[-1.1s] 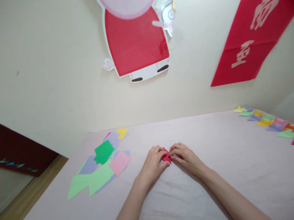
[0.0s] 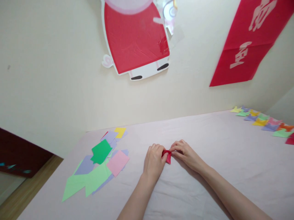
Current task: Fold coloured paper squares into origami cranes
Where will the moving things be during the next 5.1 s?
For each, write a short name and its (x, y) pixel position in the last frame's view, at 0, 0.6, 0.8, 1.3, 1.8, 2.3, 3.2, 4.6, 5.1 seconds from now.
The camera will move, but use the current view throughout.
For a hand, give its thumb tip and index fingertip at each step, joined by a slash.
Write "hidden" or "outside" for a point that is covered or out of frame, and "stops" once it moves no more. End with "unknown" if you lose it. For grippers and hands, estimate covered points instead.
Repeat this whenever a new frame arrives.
red origami paper: (168, 156) (166, 157) (166, 157) (166, 157) (166, 157) (167, 145) (168, 151) (167, 149) (164, 149)
left hand: (166, 153)/(166, 155) (163, 151)/(165, 154) (163, 151)/(166, 153) (163, 150)/(165, 153) (163, 149)/(164, 153) (166, 144)/(164, 142) (172, 157)/(177, 156) (166, 146)/(167, 155) (170, 148)/(168, 154)
right hand: (171, 152)/(169, 156) (168, 153)/(168, 154) (167, 151)/(168, 154) (166, 149)/(168, 154) (166, 151)/(168, 154) (170, 143)/(171, 147) (170, 149)/(165, 152) (170, 143)/(174, 151) (168, 145)/(172, 152)

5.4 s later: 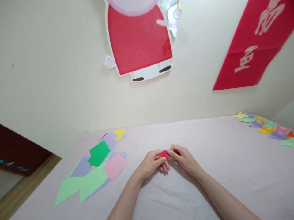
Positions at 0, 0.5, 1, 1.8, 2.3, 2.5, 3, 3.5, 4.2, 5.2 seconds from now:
left hand: (170, 157)/(168, 161) (168, 162)/(168, 159) (166, 151)/(162, 149) (165, 152)/(162, 150) (166, 152)/(163, 152) (165, 151)/(163, 153) (168, 157)/(164, 151) (164, 154)/(164, 152) (162, 153)/(161, 148) (161, 151)/(160, 154)
right hand: (167, 150)/(172, 157) (168, 149)/(172, 157) (168, 152)/(166, 147) (166, 154)/(164, 150) (167, 153)/(166, 152) (167, 152)/(166, 150) (166, 153)/(166, 152) (168, 149)/(169, 154) (168, 151)/(167, 153) (169, 150)/(170, 150)

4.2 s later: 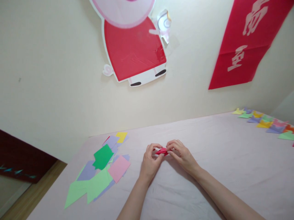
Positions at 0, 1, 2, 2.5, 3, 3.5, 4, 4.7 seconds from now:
left hand: (163, 153)/(162, 148) (162, 152)/(161, 154) (164, 153)/(165, 156) (164, 153)/(164, 156) (161, 149)/(163, 153) (165, 151)/(166, 153) (166, 152)/(166, 155) (164, 151)/(162, 151)

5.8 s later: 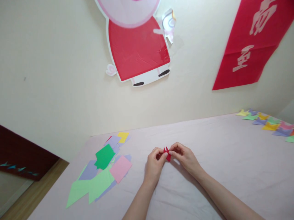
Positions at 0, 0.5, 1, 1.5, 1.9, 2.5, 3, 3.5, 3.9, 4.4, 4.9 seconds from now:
left hand: (167, 153)/(168, 157) (169, 153)/(169, 157) (169, 154)/(169, 157) (169, 153)/(168, 158) (167, 151)/(167, 154) (166, 151)/(166, 152) (166, 150)/(166, 153) (166, 150)/(166, 153) (168, 151)/(169, 153) (169, 151)/(169, 155) (168, 151)/(168, 151)
right hand: (169, 152)/(171, 153) (169, 152)/(170, 154) (170, 152)/(171, 155) (169, 152)/(171, 154) (168, 152)/(171, 157) (167, 154)/(169, 158) (168, 154)/(171, 161) (168, 153)/(171, 159) (168, 151)/(173, 157) stops

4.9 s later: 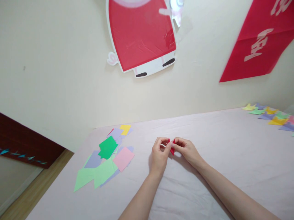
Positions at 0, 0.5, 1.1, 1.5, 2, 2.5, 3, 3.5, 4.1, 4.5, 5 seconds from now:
red origami paper: (172, 147) (172, 146) (174, 144) (174, 145) (176, 141) (179, 139) (177, 146) (177, 148) (176, 148) (178, 150) (175, 147)
left hand: (170, 142)/(170, 143) (169, 142)/(170, 144) (172, 142)/(172, 144) (171, 144)/(171, 147) (176, 147)/(176, 152) (179, 152)/(178, 151) (173, 146)/(175, 148) (175, 145)/(176, 148) (173, 146)/(174, 148) (176, 148)/(176, 152) (173, 144)/(173, 147)
right hand: (170, 144)/(175, 148) (170, 145)/(173, 150) (171, 142)/(175, 149) (172, 142)/(175, 148) (174, 140)/(177, 144) (177, 137)/(179, 142) (175, 139)/(176, 141) (174, 140)/(177, 144) (174, 140)/(175, 143) (183, 133)/(184, 138) (173, 142)/(174, 144)

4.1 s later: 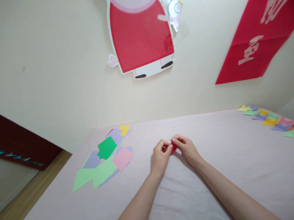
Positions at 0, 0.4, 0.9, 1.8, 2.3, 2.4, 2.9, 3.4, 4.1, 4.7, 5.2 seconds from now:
right hand: (172, 140)/(173, 143) (180, 133)/(181, 138) (171, 141)/(172, 144) (170, 143)/(171, 144) (170, 142)/(171, 144) (170, 142)/(171, 144) (170, 144)/(168, 146) (170, 143)/(169, 145) (170, 143)/(171, 146) (171, 141)/(172, 144) (170, 141)/(173, 145)

